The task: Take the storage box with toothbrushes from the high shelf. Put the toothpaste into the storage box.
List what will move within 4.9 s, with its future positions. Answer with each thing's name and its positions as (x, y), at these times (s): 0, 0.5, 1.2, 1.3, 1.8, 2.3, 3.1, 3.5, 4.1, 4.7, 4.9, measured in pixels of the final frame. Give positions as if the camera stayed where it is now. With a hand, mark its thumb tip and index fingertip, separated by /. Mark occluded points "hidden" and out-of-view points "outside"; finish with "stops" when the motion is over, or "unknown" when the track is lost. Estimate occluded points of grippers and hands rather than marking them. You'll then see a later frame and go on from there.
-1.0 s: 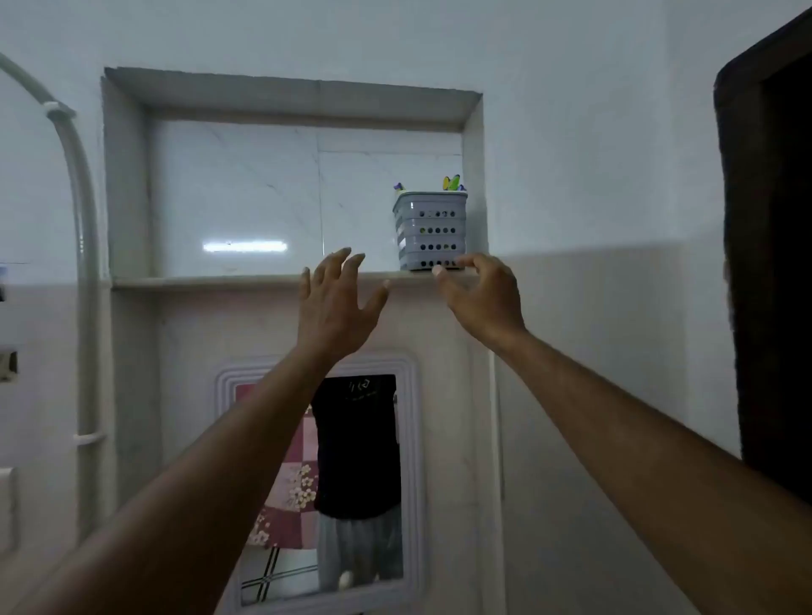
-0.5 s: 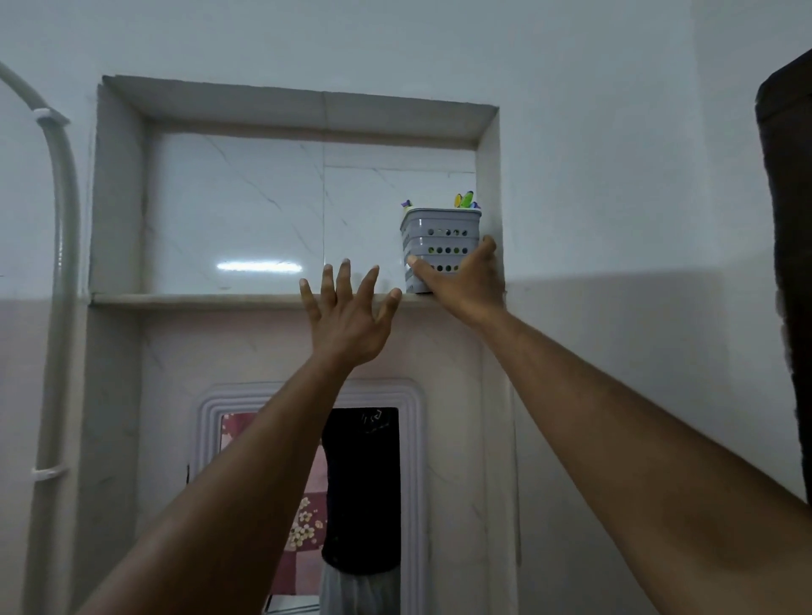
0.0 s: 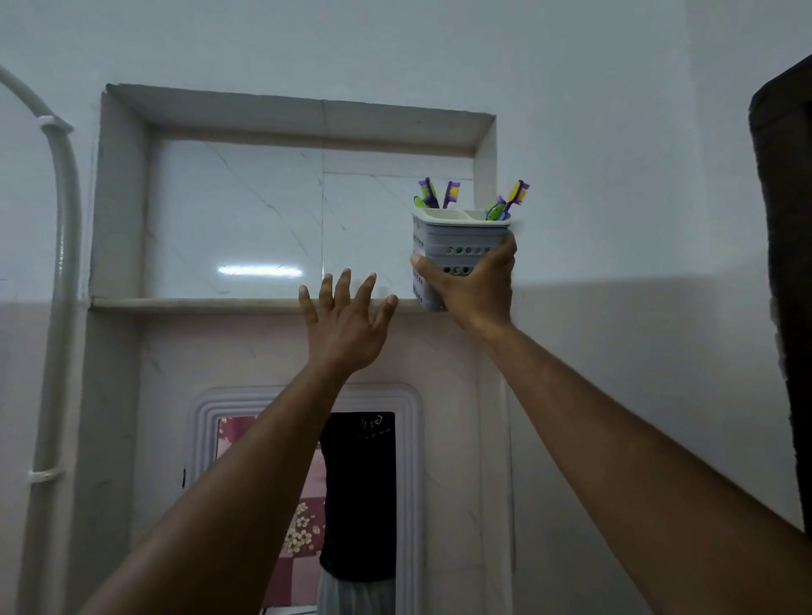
gray perforated toothbrush storage box: (459, 257) (483, 343) outside outside outside outside outside outside outside outside outside
left hand: (391, 297)/(370, 271) (402, 358)/(379, 327) outside outside outside outside outside outside outside outside outside
right hand: (414, 258)/(500, 230) (435, 347)/(522, 308) outside outside outside outside outside outside outside outside outside

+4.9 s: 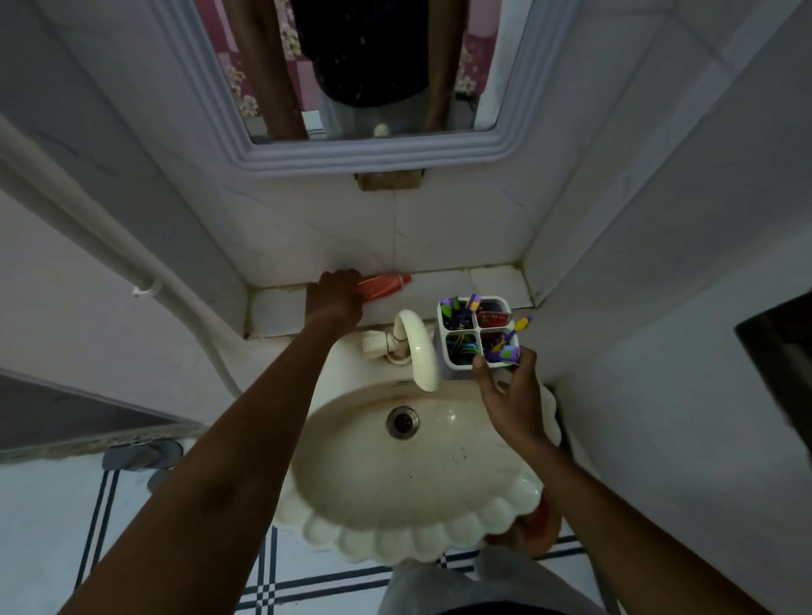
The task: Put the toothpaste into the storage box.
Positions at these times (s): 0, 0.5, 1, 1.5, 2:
gray perforated toothbrush storage box: (476, 339) (481, 343) (476, 343) (481, 355) (486, 355)
red toothpaste tube with red cap: (376, 287) (380, 295) (388, 275) (502, 382) (511, 392)
left hand: (357, 297)/(357, 281) (363, 313)/(351, 284) (354, 290)/(364, 276) (457, 317)/(469, 298) (475, 325)/(477, 313)
right hand: (481, 356)/(503, 349) (483, 361)/(507, 350) (474, 359)/(499, 350) (503, 354)/(501, 354) (500, 368)/(517, 340)

